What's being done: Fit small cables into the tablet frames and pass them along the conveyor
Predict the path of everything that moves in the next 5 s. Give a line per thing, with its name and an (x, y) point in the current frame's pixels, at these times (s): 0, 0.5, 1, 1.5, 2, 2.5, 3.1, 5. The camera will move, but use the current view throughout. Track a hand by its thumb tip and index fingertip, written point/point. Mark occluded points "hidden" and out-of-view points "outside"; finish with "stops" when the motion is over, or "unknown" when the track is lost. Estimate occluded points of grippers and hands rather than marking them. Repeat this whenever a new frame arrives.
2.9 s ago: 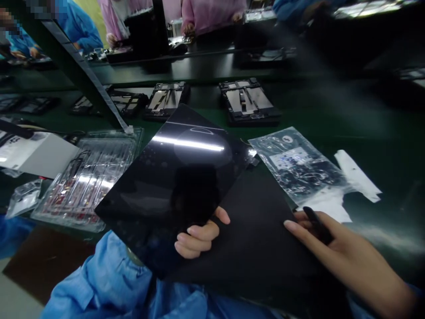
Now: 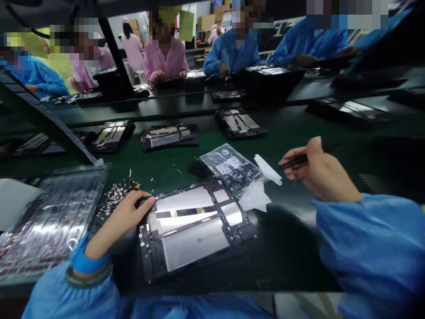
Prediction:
black tweezers: (299, 159) (294, 191) (295, 193) (286, 192) (286, 192) (263, 193) (230, 197) hidden
left hand: (155, 196)/(152, 192) (262, 195)/(246, 181) (251, 186)/(247, 189) (251, 188)/(246, 189) (256, 191)/(250, 187) (249, 220)/(242, 215) (220, 230)/(222, 224) (40, 223)/(38, 222)
right hand: (306, 135)/(285, 157) (267, 188)/(272, 185) (270, 189)/(274, 188) (264, 190)/(267, 189) (264, 191)/(268, 191) (250, 191)/(249, 196) (218, 193)/(223, 200) unknown

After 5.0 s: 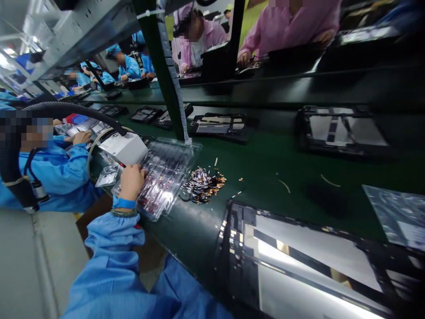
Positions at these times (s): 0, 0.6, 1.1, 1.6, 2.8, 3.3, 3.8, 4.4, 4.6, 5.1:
black tweezers: hidden hidden (308, 284) (388, 304) hidden (331, 260) (323, 259) hidden hidden hidden
small black flex cable: hidden (134, 164) (275, 214) (276, 214) outside hidden hidden (327, 234) stops
left hand: (144, 170)/(142, 168) (140, 161)/(139, 163) (264, 225)/(262, 224) (279, 231)/(277, 234) unknown

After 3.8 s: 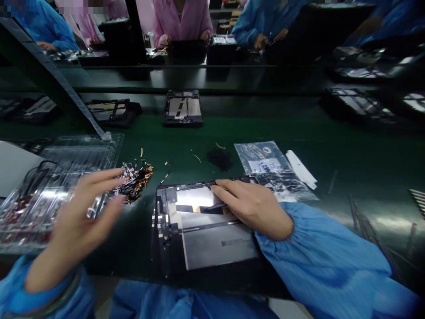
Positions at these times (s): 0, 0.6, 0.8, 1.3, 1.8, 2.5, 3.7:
black tweezers: (216, 208) hidden hidden hidden hidden (254, 200) (244, 189)
small black flex cable: hidden (216, 189) (218, 189) (217, 189) (223, 188) stops
left hand: (129, 194)/(130, 179) (194, 197)/(212, 190) (197, 196)/(212, 190) (197, 198)/(212, 191) (196, 196)/(211, 191) (202, 189)/(214, 189) (202, 192)/(213, 191)
right hand: (225, 193)/(214, 187) (240, 195)/(224, 191) (243, 195)/(227, 191) (240, 194)/(227, 190) (255, 195)/(239, 187) (253, 194)/(245, 181) (236, 185)/(238, 187)

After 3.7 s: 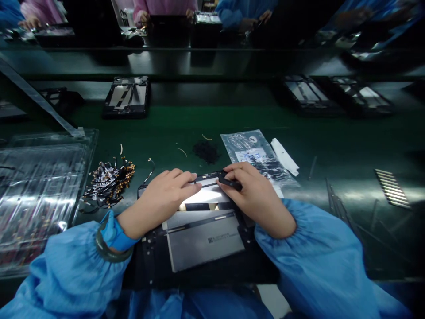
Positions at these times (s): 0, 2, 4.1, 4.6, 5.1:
black tablet frame: (199, 226) (189, 223) (184, 83) stops
black tablet frame: (127, 96) (127, 96) hidden (191, 231) hidden
black tweezers: (230, 183) (265, 209) (320, 194) (316, 193) (308, 193)
small black flex cable: (209, 184) (170, 180) hidden hidden hidden
left hand: (187, 190)/(198, 188) (149, 185)/(149, 175) unknown
right hand: (222, 180)/(224, 182) (238, 210)/(244, 212) (295, 183)/(291, 182) (293, 184)/(289, 182) (285, 185)/(281, 182)

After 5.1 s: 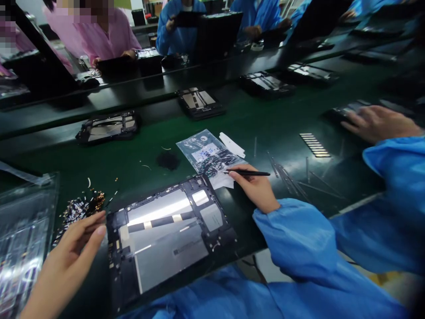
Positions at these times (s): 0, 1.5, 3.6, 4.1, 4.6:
black tweezers: (248, 173) (229, 177) hidden hidden hidden
small black flex cable: hidden hidden hidden outside (67, 221)
right hand: (230, 172)/(229, 170) (209, 182)/(210, 183) unknown

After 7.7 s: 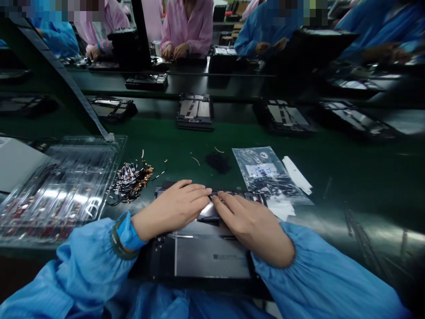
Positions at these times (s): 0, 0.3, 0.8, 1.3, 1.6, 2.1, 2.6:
black tweezers: hidden hidden hidden hidden (243, 215) (249, 201) (247, 200)
left hand: (203, 207)/(207, 205) (200, 206)/(213, 200) (205, 209)/(214, 200) (205, 209)/(213, 201) (209, 214)/(215, 203) (209, 212)/(215, 203) (206, 211)/(215, 203)
right hand: (226, 205)/(215, 199) (246, 213)/(229, 206) (243, 209)/(229, 203) (249, 213)/(234, 203) (247, 206)/(236, 200) (240, 199)/(235, 200) (240, 200)/(236, 198)

